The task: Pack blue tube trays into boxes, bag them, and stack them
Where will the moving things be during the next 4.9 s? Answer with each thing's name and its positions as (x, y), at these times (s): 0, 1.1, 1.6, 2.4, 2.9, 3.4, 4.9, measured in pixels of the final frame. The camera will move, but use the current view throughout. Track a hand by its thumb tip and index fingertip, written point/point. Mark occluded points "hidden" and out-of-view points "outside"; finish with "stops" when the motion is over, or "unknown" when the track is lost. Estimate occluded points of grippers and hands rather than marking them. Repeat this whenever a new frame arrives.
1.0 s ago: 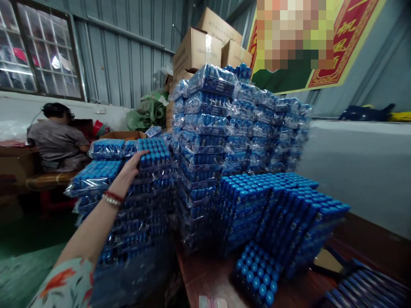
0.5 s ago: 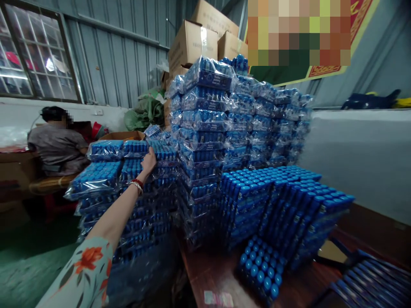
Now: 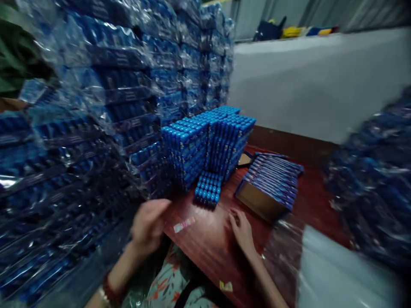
tray of blue tubes: (208, 189) (233, 231) (234, 233) (225, 272) (220, 275) (223, 260) (227, 255)
blue cardboard display box: (260, 204) (262, 206) (265, 205) (254, 229) (229, 231) (222, 268) (219, 269)
clear plastic bag: (315, 274) (315, 274) (315, 274) (315, 274) (315, 274) (315, 274) (306, 271)
left hand: (156, 217)/(160, 198) (221, 236)/(214, 224) (229, 214)/(221, 203) (212, 274)/(210, 246) (212, 264)/(204, 237) (215, 243)/(209, 227) (262, 244)/(262, 253)
right hand: (230, 214)/(228, 209) (291, 216)/(292, 217) (295, 206)/(298, 199) (264, 205)/(258, 198) (222, 206)/(216, 212) (244, 222)/(231, 217) (285, 273)/(275, 253)

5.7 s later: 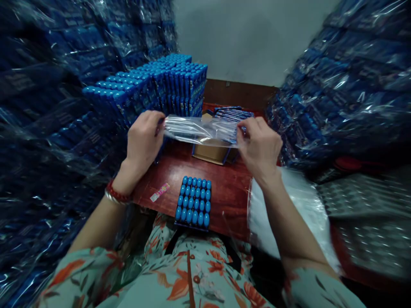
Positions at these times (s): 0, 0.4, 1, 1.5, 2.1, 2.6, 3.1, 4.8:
tray of blue tubes: (194, 202) (194, 202) (194, 202) (194, 202) (194, 202) (191, 192) (191, 186) (185, 157)
blue cardboard display box: (193, 214) (193, 214) (193, 214) (193, 214) (193, 214) (192, 204) (193, 199) (190, 174)
clear plastic bag: (200, 131) (193, 156) (192, 169) (198, 168) (193, 194) (191, 188) (192, 186) (172, 152)
left hand: (164, 128)/(167, 126) (180, 177)/(181, 180) (180, 183)/(179, 186) (179, 183)/(178, 183) (163, 241)/(172, 234) (173, 225)/(174, 228) (171, 210)/(170, 211) (160, 137)/(169, 140)
right hand: (236, 132)/(233, 132) (210, 176)/(207, 180) (211, 182)/(213, 183) (212, 189)/(214, 183) (220, 240)/(210, 235) (206, 221)/(209, 227) (215, 210)/(218, 218) (310, 146)/(284, 145)

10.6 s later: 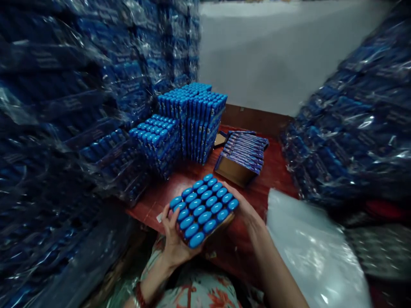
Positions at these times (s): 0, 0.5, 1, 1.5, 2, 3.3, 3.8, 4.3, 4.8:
tray of blue tubes: hidden (209, 211) (208, 208) (215, 217) (212, 220) (215, 223) (225, 222) (221, 227) (221, 227)
blue cardboard display box: (215, 224) (215, 221) (213, 216) (217, 222) (215, 226) (220, 229) (237, 230) (229, 242) (229, 242)
clear plastic bag: (311, 252) (311, 252) (311, 252) (311, 252) (311, 252) (311, 252) (313, 250) (287, 255) (247, 209)
right hand: (224, 180)/(212, 179) (225, 186)/(226, 200) (260, 188)/(264, 205) (258, 301)/(258, 299) (226, 217)/(232, 208) (273, 246)/(278, 239) (287, 235)/(284, 243) (289, 237)/(280, 230) (262, 187)/(265, 191)

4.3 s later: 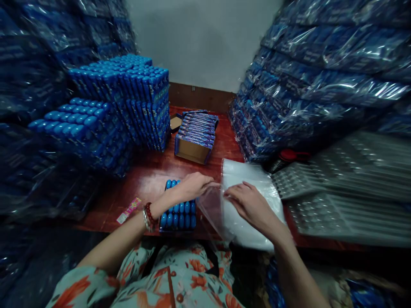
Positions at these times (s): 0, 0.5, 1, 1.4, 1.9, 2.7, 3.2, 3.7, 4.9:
tray of blue tubes: (179, 208) (179, 208) (179, 208) (179, 208) (179, 208) (179, 208) (179, 208) (179, 208) (164, 166)
blue cardboard display box: (179, 218) (179, 218) (179, 218) (179, 218) (179, 218) (179, 218) (179, 218) (179, 218) (155, 184)
clear plastic bag: (228, 210) (193, 184) (187, 161) (193, 166) (176, 170) (175, 179) (177, 179) (177, 208) (164, 160)
left hand: (213, 184)/(210, 189) (179, 155)/(179, 156) (180, 151)/(175, 155) (166, 161)/(170, 167) (160, 180)/(162, 183) (159, 198)/(159, 200) (161, 195)/(160, 196) (145, 256)/(154, 255) (140, 144)/(142, 144)
right hand: (230, 195)/(225, 192) (207, 160)/(211, 163) (187, 151)/(186, 150) (208, 157)/(209, 161) (198, 178)/(193, 179) (195, 195)/(195, 194) (194, 195)/(194, 194) (202, 241)/(198, 244) (194, 139)/(202, 136)

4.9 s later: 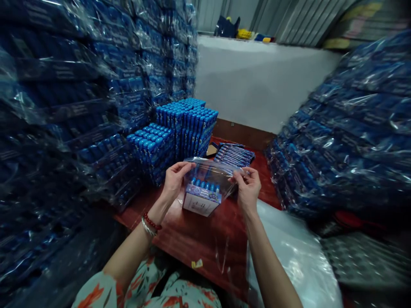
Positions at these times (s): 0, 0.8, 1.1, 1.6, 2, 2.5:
tray of blue tubes: (204, 187) (200, 183) (201, 183) (206, 184) (204, 183) (198, 193)
clear plastic bag: (207, 182) (200, 183) (197, 190) (204, 187) (204, 187) (204, 194)
left hand: (192, 165)/(191, 164) (192, 158)/(196, 158) (192, 163)/(200, 164) (184, 161)/(190, 166) (185, 162)/(190, 166) (202, 222)/(212, 219)
right hand: (235, 171)/(242, 171) (211, 172)/(204, 163) (198, 165)/(189, 163) (328, 152)/(329, 155) (212, 211)/(196, 192) (208, 196)/(202, 188)

